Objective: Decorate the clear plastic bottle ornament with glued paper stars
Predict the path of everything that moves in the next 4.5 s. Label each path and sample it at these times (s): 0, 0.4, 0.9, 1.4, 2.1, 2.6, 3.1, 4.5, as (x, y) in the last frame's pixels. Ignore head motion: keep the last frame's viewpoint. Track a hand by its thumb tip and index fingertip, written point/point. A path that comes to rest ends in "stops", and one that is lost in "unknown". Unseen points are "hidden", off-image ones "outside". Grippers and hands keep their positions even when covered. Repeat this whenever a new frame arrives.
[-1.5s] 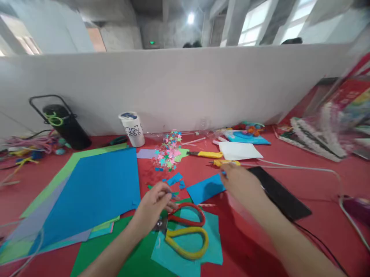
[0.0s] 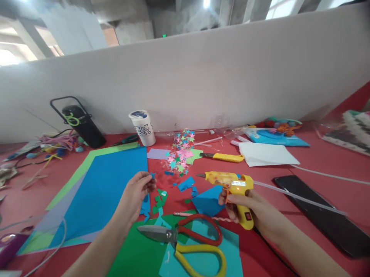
yellow hot glue gun: (234, 185) (234, 187) (226, 187) (227, 186) (213, 148) (210, 146) (219, 138) (201, 141)
clear plastic ornament with paper stars: (179, 161) (179, 161) (179, 161) (179, 161) (180, 159) (178, 157) (181, 156) (186, 169)
small blue paper star: (153, 176) (158, 176) (167, 170) hidden hidden hidden hidden hidden
left hand: (154, 176)/(152, 178) (158, 178)/(161, 175) (164, 171)/(167, 173) (166, 181)/(160, 192) (157, 152)/(165, 157) (157, 154)/(167, 158) (156, 153)/(166, 156) (162, 180)/(169, 172)
right hand: (224, 195)/(222, 198) (225, 196)/(223, 200) (221, 197)/(219, 202) (221, 198)/(220, 205) (209, 156)/(207, 152) (207, 155)/(205, 152) (216, 151)/(214, 148) (201, 154)/(198, 152)

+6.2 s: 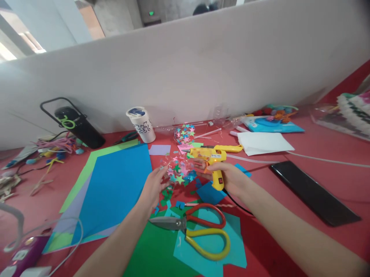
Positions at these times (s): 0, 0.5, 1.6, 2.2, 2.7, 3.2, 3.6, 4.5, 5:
yellow hot glue gun: (213, 157) (210, 156) (220, 172) (216, 185) (221, 185) (225, 190) (221, 192) (213, 193) (213, 193)
small blue paper star: hidden hidden hidden hidden (199, 200) (198, 199) (197, 198) (181, 183) (181, 183)
left hand: (170, 167)/(169, 168) (165, 176)/(168, 177) (190, 206)/(187, 220) (204, 214)/(201, 224) (202, 203)/(199, 206) (202, 203)/(200, 209) (197, 199)/(197, 204) (180, 184)/(182, 190) (180, 184)/(182, 190)
right hand: (207, 170)/(206, 165) (200, 155)/(195, 156) (207, 181)/(207, 184) (203, 203)/(200, 198) (203, 199)/(200, 198) (207, 196)/(207, 192) (207, 197)/(205, 195) (206, 198)/(206, 205) (206, 198)/(218, 211)

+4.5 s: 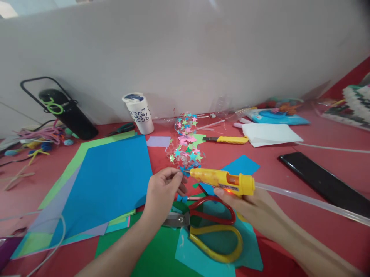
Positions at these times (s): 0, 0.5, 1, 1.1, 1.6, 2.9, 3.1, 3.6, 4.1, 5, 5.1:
yellow hot glue gun: (224, 181) (224, 180) (224, 180) (224, 180) (231, 173) (216, 185) stops
small blue paper star: (184, 172) (184, 172) (184, 171) (184, 171) (175, 163) (190, 180) (165, 158) (171, 147) (166, 150) (167, 148) (168, 147)
left hand: (183, 173)/(185, 180) (183, 172)/(185, 180) (182, 172)/(185, 179) (181, 172)/(184, 179) (174, 164)/(176, 171) (184, 176)/(186, 186) (165, 158)/(166, 160) (166, 158)/(170, 153) (162, 156)/(165, 156) (164, 152)/(169, 150) (169, 152)/(174, 146)
right hand: (215, 187)/(214, 196) (215, 187)/(230, 201) (214, 186)/(214, 196) (214, 187)/(211, 193) (225, 191)/(232, 200) (199, 176)/(197, 184) (193, 150)/(196, 154) (171, 142)/(173, 142) (177, 144)/(179, 144) (177, 141)/(182, 140) (178, 141)/(184, 140)

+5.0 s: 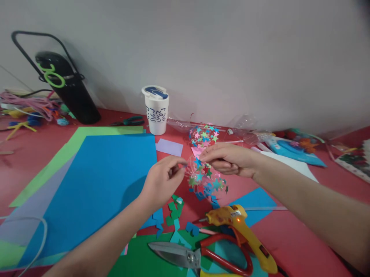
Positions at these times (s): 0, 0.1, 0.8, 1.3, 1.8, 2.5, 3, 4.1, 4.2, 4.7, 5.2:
small blue paper star: (186, 165) (188, 164) hidden hidden (197, 163) (195, 166) (192, 168) (191, 169) (192, 170) stops
left hand: (183, 169)/(188, 168) (189, 170)/(194, 164) (190, 172)/(197, 168) (191, 172)/(196, 169) (193, 171)/(194, 166) (190, 173)/(192, 171) (189, 173)/(191, 173) (193, 175)/(193, 172) (194, 175)/(192, 173) (193, 171)/(194, 175) (192, 171)/(193, 175)
right hand: (201, 160)/(211, 163) (202, 160)/(212, 163) (205, 163)/(213, 167) (202, 164)/(206, 168) (200, 161)/(209, 165) (199, 163)/(205, 165) (196, 166)/(205, 169) (193, 166)/(197, 169) (194, 166)/(197, 169) (195, 167)/(197, 169) (197, 169)/(196, 171)

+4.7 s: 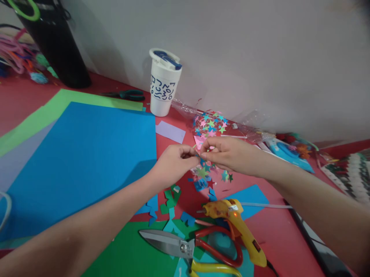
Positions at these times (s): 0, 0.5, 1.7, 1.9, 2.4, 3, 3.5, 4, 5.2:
small blue paper star: (201, 158) (201, 160) (203, 160) (202, 160) (201, 159) (197, 148) stops
left hand: (199, 160)/(200, 164) (198, 160)/(198, 164) (200, 161)/(200, 166) (199, 161)/(200, 164) (195, 151)/(199, 155) (190, 143)/(191, 143) (187, 146)/(191, 146) (184, 142)/(183, 140) (183, 144)/(179, 148)
right hand: (202, 156)/(203, 158) (204, 158)/(202, 160) (206, 163)/(204, 163) (207, 165)/(206, 166) (210, 156)/(201, 157) (229, 156)/(221, 160) (205, 147)/(205, 150) (204, 151)/(206, 157) (258, 174)/(243, 173)

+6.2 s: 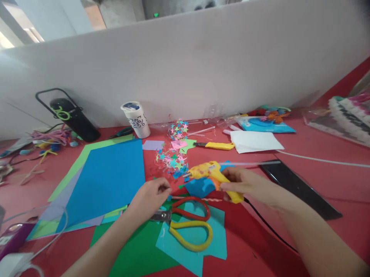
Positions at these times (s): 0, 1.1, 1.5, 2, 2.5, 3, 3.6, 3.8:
yellow hot glue gun: (212, 173) (226, 161) (220, 164) (226, 163) (228, 163) (228, 170) (222, 164) (227, 165)
clear plastic ornament with paper stars: (172, 160) (172, 160) (172, 160) (172, 160) (178, 155) (180, 166) stops
scissors with red and yellow handles: (178, 219) (178, 219) (178, 219) (178, 219) (178, 219) (178, 219) (181, 220) (174, 234)
left hand: (170, 189)/(170, 194) (148, 186)/(150, 186) (152, 195)/(158, 195) (165, 181)/(166, 176) (175, 168)/(171, 156) (170, 201)/(174, 199) (172, 212)/(178, 205) (165, 226)/(171, 214)
right hand: (217, 184)/(220, 183) (219, 177)/(219, 172) (213, 178)/(214, 176) (217, 176)/(218, 172) (221, 174)/(222, 170) (221, 182)/(219, 178) (215, 174)/(214, 169) (217, 176)/(216, 170)

